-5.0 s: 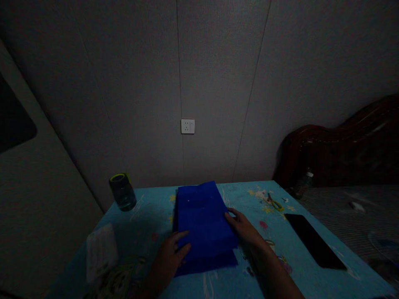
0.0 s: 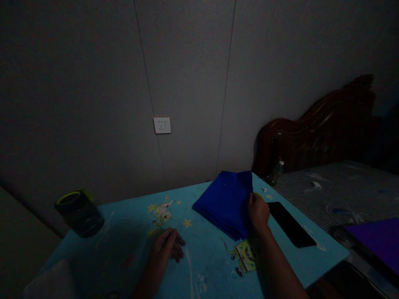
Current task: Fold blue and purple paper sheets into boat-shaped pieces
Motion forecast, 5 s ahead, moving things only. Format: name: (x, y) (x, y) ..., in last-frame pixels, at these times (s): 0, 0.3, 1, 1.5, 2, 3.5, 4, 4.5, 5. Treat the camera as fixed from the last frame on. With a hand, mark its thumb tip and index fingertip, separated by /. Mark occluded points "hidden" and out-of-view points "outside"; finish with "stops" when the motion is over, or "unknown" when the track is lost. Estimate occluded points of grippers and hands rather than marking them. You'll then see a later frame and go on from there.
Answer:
single blue paper sheet: hidden hidden (210, 219) (190, 226) (194, 227) (189, 232) (191, 233) (193, 234) (190, 266)
left hand: (179, 229)/(180, 242) (179, 231)/(181, 242) (160, 221)/(169, 216) (164, 224)/(161, 214) (167, 226)/(163, 219) (168, 227)/(165, 217) (172, 229)/(173, 221) (173, 236)/(172, 216) (186, 270)/(191, 252)
right hand: (252, 195)/(250, 198) (254, 195)/(253, 193) (230, 194)/(228, 192) (211, 207)/(211, 202) (213, 210)/(211, 204) (208, 213)/(211, 196) (208, 212)/(210, 198) (210, 212)/(210, 203) (200, 259)/(190, 249)

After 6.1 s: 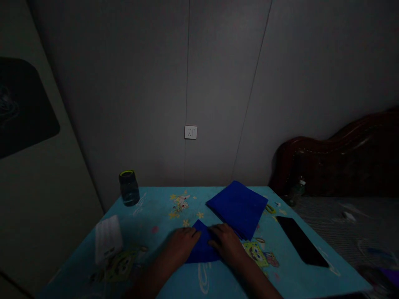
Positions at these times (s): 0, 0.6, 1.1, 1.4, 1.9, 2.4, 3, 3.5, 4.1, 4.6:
single blue paper sheet: (201, 243) (204, 244) (203, 207) (201, 212) (202, 215) (208, 214) (209, 211) (207, 215) (207, 214) (206, 219)
left hand: (191, 239)/(201, 233) (191, 244)/(199, 224) (186, 203)/(191, 198) (175, 201)/(182, 200) (186, 208)/(185, 200) (196, 215)/(194, 212) (193, 212)/(193, 210) (190, 212)/(191, 208) (193, 212)/(192, 204) (189, 210)/(187, 206)
right hand: (211, 242)/(207, 229) (216, 243)/(216, 228) (222, 208)/(221, 207) (221, 206)/(219, 206) (222, 207)/(220, 200) (225, 202)/(231, 201) (228, 200)/(227, 203) (227, 202)/(232, 211) (224, 204)/(226, 209) (224, 207)/(221, 207)

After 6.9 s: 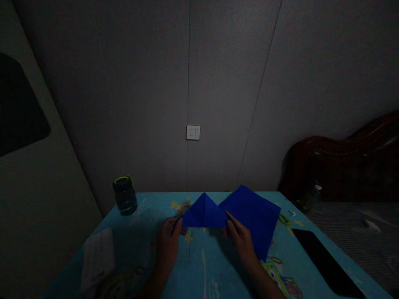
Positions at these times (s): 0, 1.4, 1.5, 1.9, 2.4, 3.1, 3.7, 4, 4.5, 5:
single blue paper sheet: (204, 213) (205, 219) (203, 221) (201, 229) (202, 235) (210, 241) (206, 219) (198, 219) (206, 231) (200, 229)
left hand: (181, 218)/(180, 221) (194, 226)/(188, 211) (193, 223)/(191, 215) (193, 223)/(192, 220) (192, 224)/(192, 222) (200, 229)/(200, 229) (186, 225)/(202, 223) (194, 224)/(193, 217) (203, 229)/(205, 238) (196, 226)/(195, 219)
right hand: (228, 221)/(224, 211) (218, 229)/(205, 229) (214, 233)/(202, 236) (216, 245)/(217, 217) (216, 246)/(210, 235) (221, 228)/(216, 227) (222, 235)/(215, 230) (213, 235)/(207, 226) (216, 229)/(213, 227) (206, 237)/(205, 224)

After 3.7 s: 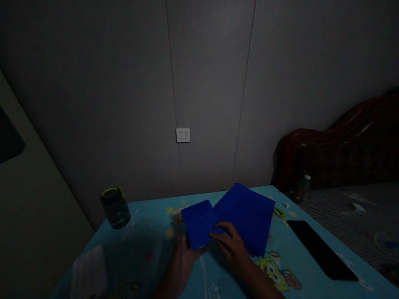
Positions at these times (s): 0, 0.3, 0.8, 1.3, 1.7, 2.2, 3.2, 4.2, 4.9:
single blue paper sheet: (201, 223) (193, 224) (203, 235) (196, 234) (198, 233) (202, 237) (207, 248) (213, 236) (210, 242)
left hand: (180, 233)/(197, 228) (189, 231)/(189, 223) (199, 234)/(202, 243) (191, 232)/(191, 224) (201, 241)/(194, 226) (199, 246)/(195, 223) (204, 256)/(209, 247) (196, 238)/(198, 234) (209, 246)/(204, 237)
right hand: (219, 238)/(211, 233) (209, 240)/(203, 230) (213, 232)/(209, 231) (203, 242)/(201, 228) (205, 247)/(201, 237) (210, 244)/(206, 228) (204, 252)/(202, 250) (234, 217)/(230, 220) (216, 231)/(213, 227)

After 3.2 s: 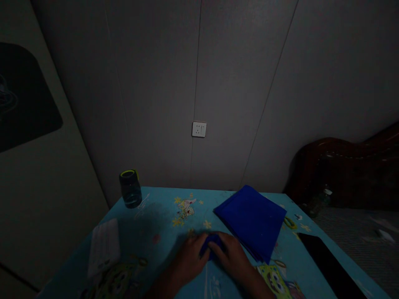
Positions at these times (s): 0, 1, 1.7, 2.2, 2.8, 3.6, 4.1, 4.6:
single blue paper sheet: (212, 243) (220, 232) (216, 237) (217, 245) (213, 241) (210, 236) (206, 233) (201, 245)
left hand: (209, 250)/(214, 242) (203, 230)/(205, 227) (216, 241)/(210, 231) (221, 258)/(218, 270) (219, 245)/(213, 235) (212, 234)/(211, 246) (199, 223)/(200, 218) unknown
right hand: (209, 245)/(207, 242) (245, 218)/(240, 220) (224, 228)/(221, 224) (226, 236)/(216, 245) (225, 230)/(214, 241) (215, 232)/(212, 240) (214, 229)/(209, 237) (211, 232)/(203, 232)

